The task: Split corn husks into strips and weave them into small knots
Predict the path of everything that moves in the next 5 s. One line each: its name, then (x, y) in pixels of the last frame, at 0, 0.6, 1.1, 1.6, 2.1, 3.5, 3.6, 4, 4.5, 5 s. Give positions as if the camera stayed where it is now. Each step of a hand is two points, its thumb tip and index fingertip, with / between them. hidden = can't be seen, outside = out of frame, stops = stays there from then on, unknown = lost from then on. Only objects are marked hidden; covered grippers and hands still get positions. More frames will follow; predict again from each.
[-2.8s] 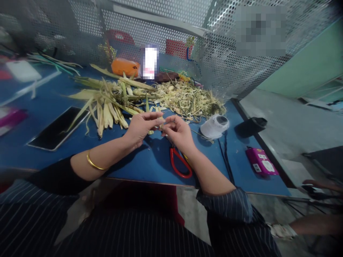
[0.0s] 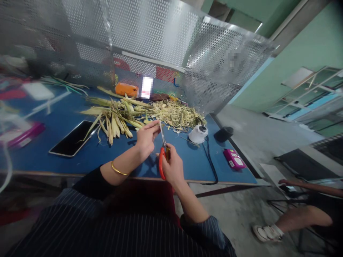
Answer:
scissors with red and yellow handles: (164, 151) (169, 152) (170, 148) (173, 151) stops
short folded corn husk strip: (160, 124) (163, 125) (166, 129) (165, 127) (166, 129) (166, 123) (165, 123) (162, 125) stops
left hand: (161, 126)/(159, 121) (163, 126)/(161, 121) (165, 131)/(168, 127) (164, 137)/(168, 137) (168, 138)/(168, 135) (165, 129)/(164, 126) (167, 129)/(162, 127) (166, 128)/(162, 132) (167, 132)/(163, 132) (165, 130)/(161, 130)
right hand: (161, 154)/(164, 145) (165, 152)/(169, 146) (172, 151)/(175, 150) (162, 126)/(166, 131) (166, 128)/(165, 127) (166, 130)/(172, 129) (166, 130)/(171, 129) (164, 130)/(169, 129) (165, 130)/(170, 129) (166, 130)/(165, 129)

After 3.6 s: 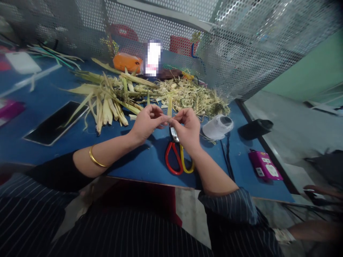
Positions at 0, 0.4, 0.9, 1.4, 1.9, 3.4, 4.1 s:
left hand: (171, 118)/(165, 115) (170, 117)/(164, 122) (171, 123)/(165, 122) (168, 120)/(163, 120) (167, 120)/(165, 122) (169, 119)/(165, 118) (170, 119)/(167, 118)
right hand: (171, 120)/(178, 119) (167, 120)/(174, 119) (169, 119)/(175, 118) (170, 120)/(169, 118) (171, 119)/(169, 122) (171, 119)/(168, 122) (170, 119)/(173, 120)

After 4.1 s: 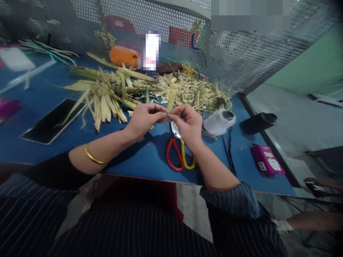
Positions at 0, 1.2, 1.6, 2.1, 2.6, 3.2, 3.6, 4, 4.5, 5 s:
right hand: (170, 114)/(172, 116) (171, 114)/(171, 117) (171, 112)/(179, 112) (172, 113)/(172, 115) (170, 115)/(171, 117) (171, 114)/(174, 116) (172, 113)/(171, 114) (171, 115)/(169, 118) (170, 114)/(171, 116) (171, 114)/(174, 115)

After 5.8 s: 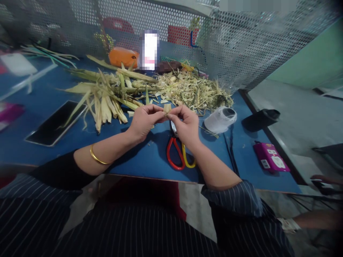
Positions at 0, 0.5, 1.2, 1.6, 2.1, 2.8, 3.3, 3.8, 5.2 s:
right hand: (170, 114)/(170, 116) (170, 112)/(175, 113) (171, 113)/(170, 115) (171, 112)/(173, 114) (172, 111)/(175, 112) (168, 113)/(170, 114) stops

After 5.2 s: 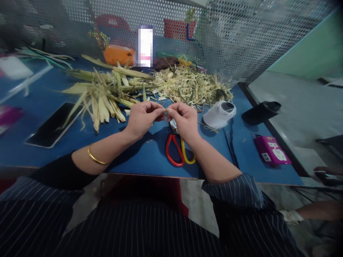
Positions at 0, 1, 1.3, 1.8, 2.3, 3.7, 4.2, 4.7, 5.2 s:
scissors with red and yellow handles: (177, 142) (177, 142) (177, 142) (177, 142) (177, 142) (177, 142) (177, 142) (174, 141) (202, 155)
short folded corn husk strip: (166, 112) (164, 111) (166, 109) (162, 110) (162, 114) (165, 123) (162, 117) stops
white thread spool: (219, 114) (219, 114) (219, 114) (219, 114) (219, 114) (200, 119) (210, 120) (230, 113) (230, 113)
left hand: (168, 109)/(164, 111) (166, 108)/(163, 110) (169, 109)/(166, 109) (163, 104)/(162, 105) (162, 110)/(164, 114) (166, 120)/(166, 124) (163, 116)/(164, 119) stops
right hand: (167, 109)/(167, 113) (164, 110)/(165, 113) (167, 107)/(167, 111) (169, 110)/(167, 113) (200, 114)/(198, 111) (195, 111)/(216, 107) (208, 117)/(215, 107) (180, 145)/(186, 135) (201, 161)/(198, 146)

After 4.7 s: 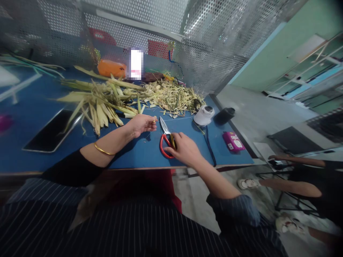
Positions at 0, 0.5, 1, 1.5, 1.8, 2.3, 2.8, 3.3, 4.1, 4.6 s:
scissors with red and yellow handles: (168, 138) (188, 147) (199, 142) (187, 139) (181, 138) stops
short folded corn husk strip: (155, 119) (156, 120) (156, 120) (157, 121) (157, 120) (161, 119) (160, 122) (167, 114) (165, 115) (165, 116)
cross-shaped woven husk strips: (138, 114) (138, 114) (138, 114) (138, 114) (138, 114) (138, 114) (138, 114) (138, 114) (141, 119) (154, 114)
length of white thread: hidden (166, 120) (167, 121) (158, 130) (158, 130) (160, 129) (154, 134) (156, 135) (159, 144) (159, 144)
left hand: (156, 119)/(157, 121) (157, 119)/(157, 122) (157, 119)/(157, 122) (158, 121)/(158, 124) (159, 120)/(159, 123) (162, 119)/(161, 122) (163, 121)/(160, 124) (163, 125)/(162, 126) (141, 119)/(140, 118) (155, 114)/(153, 113)
right hand: (172, 142)/(175, 134) (188, 153)/(185, 142) (198, 141)/(193, 143) unknown

